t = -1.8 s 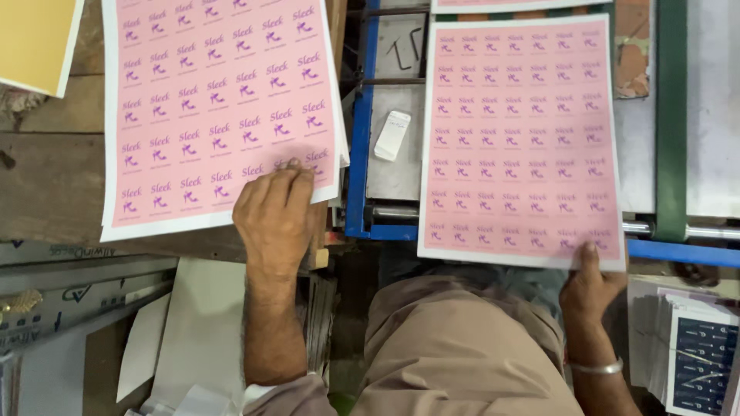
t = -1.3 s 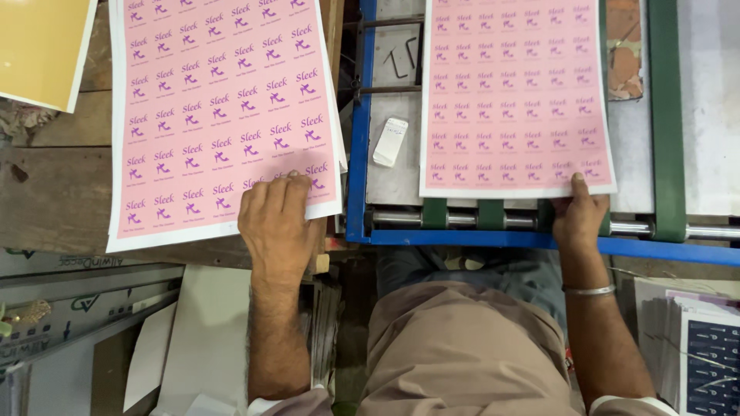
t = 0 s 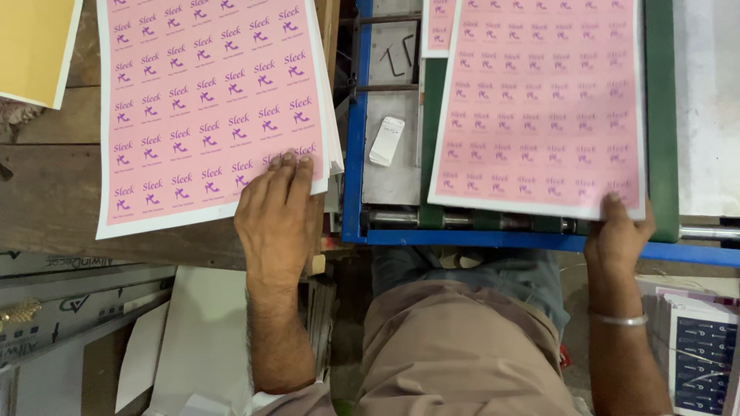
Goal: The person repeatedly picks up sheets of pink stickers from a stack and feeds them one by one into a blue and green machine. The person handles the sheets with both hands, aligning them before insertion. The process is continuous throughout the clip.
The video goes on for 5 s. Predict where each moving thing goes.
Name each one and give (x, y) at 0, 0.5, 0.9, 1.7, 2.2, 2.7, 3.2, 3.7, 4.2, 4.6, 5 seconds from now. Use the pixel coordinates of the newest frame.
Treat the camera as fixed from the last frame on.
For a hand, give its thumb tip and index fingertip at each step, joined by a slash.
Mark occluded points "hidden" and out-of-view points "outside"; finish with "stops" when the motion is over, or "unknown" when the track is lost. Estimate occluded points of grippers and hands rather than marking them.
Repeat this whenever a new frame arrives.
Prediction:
pink sticker sheet: (541, 92) (518, 123) (517, 77) (553, 48) (553, 48) hidden hidden hidden hidden hidden hidden
pink sticker sheet: (210, 102) (218, 106) (218, 109) (372, 114) (535, 123) (517, 112) (515, 69) (523, 58) (523, 58) (523, 58) hidden
pink sticker sheet: hidden hidden hidden (180, 117) (180, 117) (219, 109) (216, 107) (341, 130) (525, 90) (516, 135) (521, 86)
pink sticker sheet: hidden hidden hidden hidden hidden hidden hidden (153, 113) (153, 113) (223, 104) (224, 100)
left hand: (309, 186)/(303, 159) (295, 194)/(303, 178) (308, 210)/(304, 180) (423, 253)/(407, 206) (307, 185)/(304, 168) (295, 190)/(298, 176) (300, 205)/(297, 174) (441, 243)/(441, 206) (308, 178)/(297, 147) (300, 181)/(301, 170) (313, 204)/(308, 172)
right hand: (610, 194)/(624, 181) (589, 225)/(594, 212) (575, 176)/(574, 169) (517, 184)/(513, 166) (602, 228)/(613, 215) (586, 209)/(598, 201) (569, 165)/(562, 161) (467, 217)/(446, 192) (599, 181)/(620, 181) (581, 242)/(585, 234) (583, 182)/(593, 178)

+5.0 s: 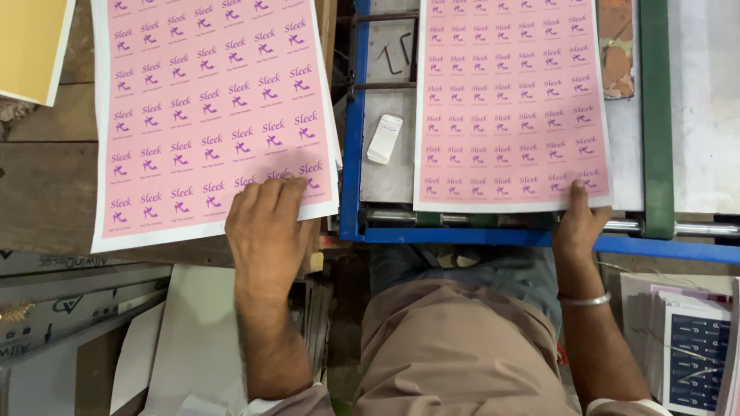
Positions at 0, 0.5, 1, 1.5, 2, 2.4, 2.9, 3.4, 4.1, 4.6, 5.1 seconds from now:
pink sticker sheet: (511, 92) (438, 87) (438, 87) (438, 87) hidden hidden hidden hidden hidden hidden hidden
pink sticker sheet: (214, 113) (154, 142) (378, 107) (519, 119) (506, 109) (508, 71) (492, 62) (492, 62) hidden hidden hidden
pink sticker sheet: hidden (187, 133) (187, 133) (187, 133) (212, 124) (215, 122) (289, 133) (480, 97) (507, 121) (504, 78) (500, 59)
pink sticker sheet: hidden hidden hidden hidden hidden hidden (126, 140) (126, 140) (212, 125) (205, 141) (291, 150)
left hand: (307, 213)/(302, 181) (220, 183)/(215, 164) (411, 250)/(389, 204) (295, 208)/(296, 182) (296, 214)/(286, 185) (295, 230)/(286, 190) (374, 237)/(371, 194) (318, 218)/(302, 183) (305, 193)/(292, 172) (286, 212)/(281, 172) (442, 241)/(428, 188)
right hand: (577, 183)/(587, 178) (526, 191)/(518, 179) (500, 176)/(502, 147) (587, 212)/(603, 196) (566, 209)/(579, 199) (560, 165)/(557, 158) (472, 224)/(451, 192) (569, 171)/(581, 158) (576, 215)/(581, 208) (564, 174)/(557, 165) (463, 199)/(453, 163)

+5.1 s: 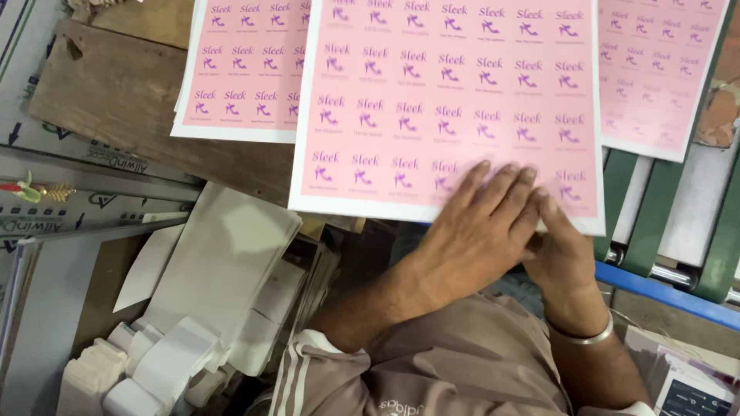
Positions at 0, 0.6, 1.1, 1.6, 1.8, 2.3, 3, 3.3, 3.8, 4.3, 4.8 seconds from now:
pink sticker sheet: (451, 92) (634, 120) (631, 136) (638, 82) (643, 58) (643, 58) (643, 58) hidden hidden hidden hidden
pink sticker sheet: (245, 64) (245, 64) (332, 41) (334, 36) (323, 44) (437, 84) (626, 145) (598, 142) (614, 82) (637, 62) hidden
pink sticker sheet: hidden hidden hidden hidden hidden (332, 31) (332, 31) (332, 31) (329, 40) (416, 72) (600, 104)
left hand: (521, 239)/(529, 181) (379, 136)/(387, 112) (381, 150)/(390, 135) (380, 167)/(379, 133) (358, 166)/(357, 134) (496, 231)/(504, 183) (382, 147)/(389, 123) (374, 143)/(383, 117) (376, 166)/(379, 131) (454, 205)/(469, 168) (404, 155)/(403, 117)
right hand: (552, 205)/(547, 166) (659, 237)/(689, 230) (624, 259)/(636, 252) (630, 208)/(623, 200) (617, 220)/(614, 210) (539, 209)/(528, 175) (655, 262)/(672, 250) (624, 263)/(627, 258) (630, 201)/(626, 195) (546, 239)/(525, 203) (653, 217)/(674, 211)

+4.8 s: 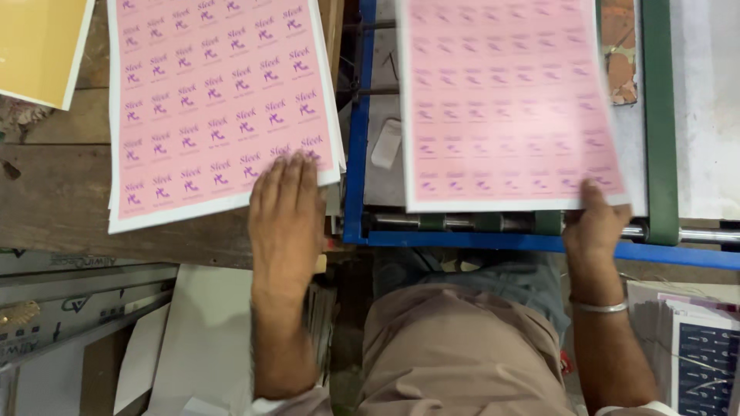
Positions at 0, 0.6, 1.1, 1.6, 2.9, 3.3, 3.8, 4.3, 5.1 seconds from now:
pink sticker sheet: (509, 92) (514, 136) (518, 76) (516, 53) hidden hidden hidden hidden hidden
pink sticker sheet: (220, 98) (220, 98) (227, 102) (230, 107) (517, 115) (513, 68) (508, 56) hidden hidden
pink sticker sheet: hidden hidden hidden hidden (224, 103) (223, 109) (300, 119) (498, 85) (519, 108)
pink sticker sheet: hidden hidden hidden hidden hidden hidden (144, 112) (144, 112) (233, 110)
left hand: (326, 193)/(313, 160) (310, 186)/(303, 162) (310, 208)/(300, 173) (286, 201)/(289, 161) (300, 189)/(298, 167) (303, 205)/(298, 177) (376, 221)/(376, 181) (332, 196)/(313, 160) (299, 190)/(298, 169)
right hand: (588, 182)/(605, 172) (579, 235)/(579, 234) (571, 172)/(572, 164) (503, 204)/(487, 182) (585, 210)/(593, 199) (574, 163)/(572, 156) (482, 220)/(464, 192) (576, 174)/(588, 169) (585, 199)/(601, 199)

